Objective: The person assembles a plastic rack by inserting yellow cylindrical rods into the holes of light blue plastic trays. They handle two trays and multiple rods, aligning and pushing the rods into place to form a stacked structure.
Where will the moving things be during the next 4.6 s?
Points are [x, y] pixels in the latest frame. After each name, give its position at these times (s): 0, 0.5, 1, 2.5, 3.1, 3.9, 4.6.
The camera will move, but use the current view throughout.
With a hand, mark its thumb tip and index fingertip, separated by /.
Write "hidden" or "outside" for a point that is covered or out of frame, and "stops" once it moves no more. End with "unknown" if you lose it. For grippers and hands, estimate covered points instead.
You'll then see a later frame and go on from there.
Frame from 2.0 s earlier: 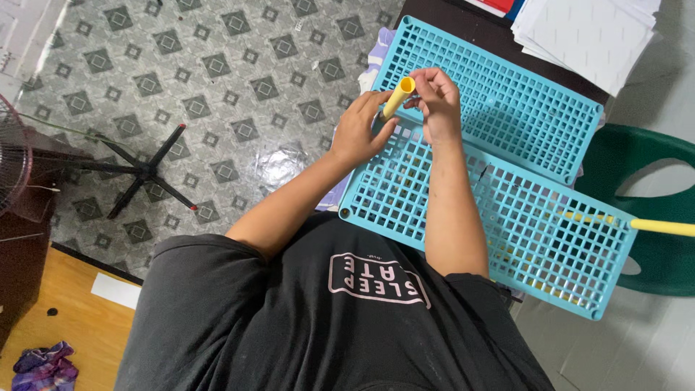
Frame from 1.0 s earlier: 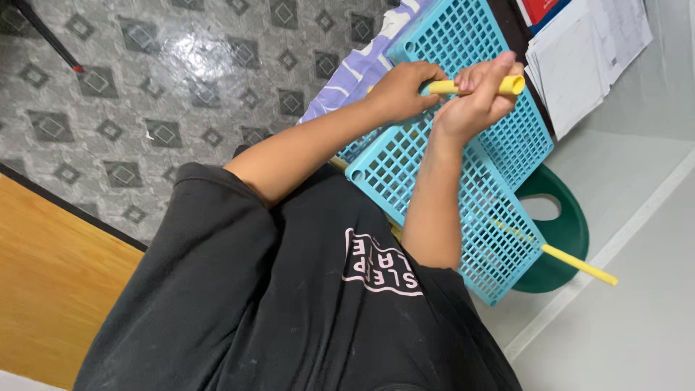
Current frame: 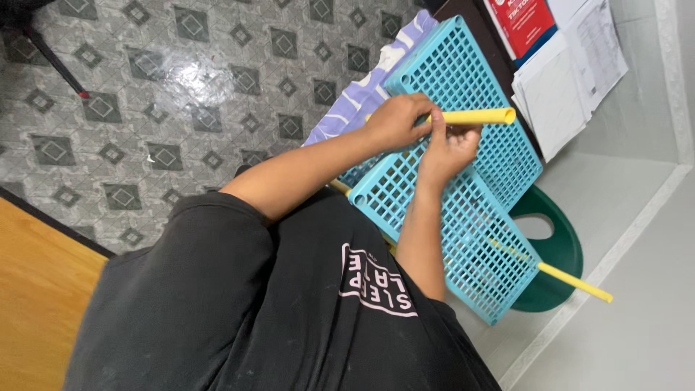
yellow plastic rod: [471, 117] [469, 105] [461, 101] [462, 98] [459, 105] stops
light blue plastic grid tray: [451, 220] [452, 219] [455, 219] [469, 234] [467, 239] stops

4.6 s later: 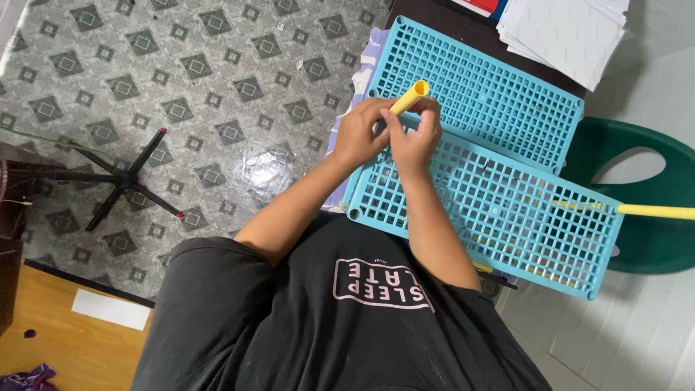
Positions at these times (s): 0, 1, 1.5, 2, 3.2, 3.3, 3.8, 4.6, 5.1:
yellow plastic rod: [406, 101] [407, 107] [332, 91] [350, 231] [376, 204] [374, 203] hidden hidden hidden
yellow plastic rod: [660, 212] [660, 212] [660, 212] [660, 212] hidden hidden hidden [668, 128] [678, 121]
light blue plastic grid tray: [490, 211] [489, 218] [435, 144] [435, 144] [435, 144] [435, 144] [435, 144] [435, 144] [440, 129]
left hand: [394, 120]/[393, 101] [398, 125]/[390, 111] [339, 144]/[346, 113] [332, 227]/[330, 223] [355, 202]/[353, 198] [347, 200]/[347, 197] [348, 203]/[347, 199] [555, 136]/[557, 117] [555, 145]/[556, 132]
right hand: [387, 110]/[406, 101] [386, 119]/[408, 104] [431, 122]/[448, 98] [383, 241]/[381, 231] [392, 224]/[400, 208] [391, 226]/[398, 207] [388, 230]/[391, 207] [619, 112]/[648, 118] [611, 121]/[586, 141]

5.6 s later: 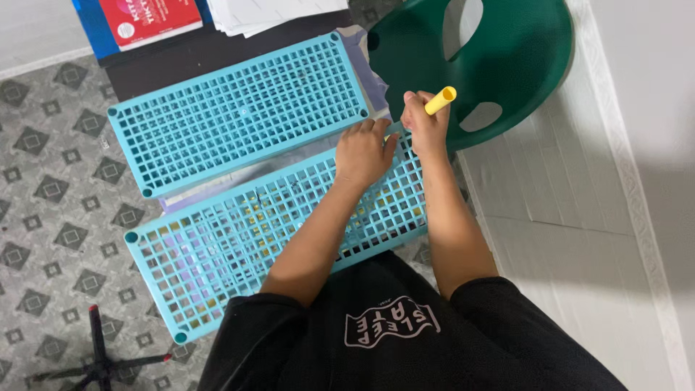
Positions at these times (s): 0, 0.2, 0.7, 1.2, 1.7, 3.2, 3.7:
yellow plastic rod: [432, 106] [433, 108] [447, 104] [451, 105] [439, 108] [448, 112] [451, 115]
light blue plastic grid tray: [285, 228] [297, 231] [320, 233] [317, 231] [316, 228] [304, 237] [302, 243]
left hand: [397, 139]/[387, 126] [398, 140]/[390, 127] [428, 125]/[422, 108] [433, 123]/[421, 121] [438, 123]/[430, 110] [415, 145]/[429, 117] [418, 141]/[427, 119]
right hand: [408, 96]/[418, 120] [409, 101]/[421, 123] [434, 93]/[439, 95] [438, 81]/[448, 111] [454, 118]/[480, 73] [448, 80]/[452, 104] [447, 99]/[460, 113]

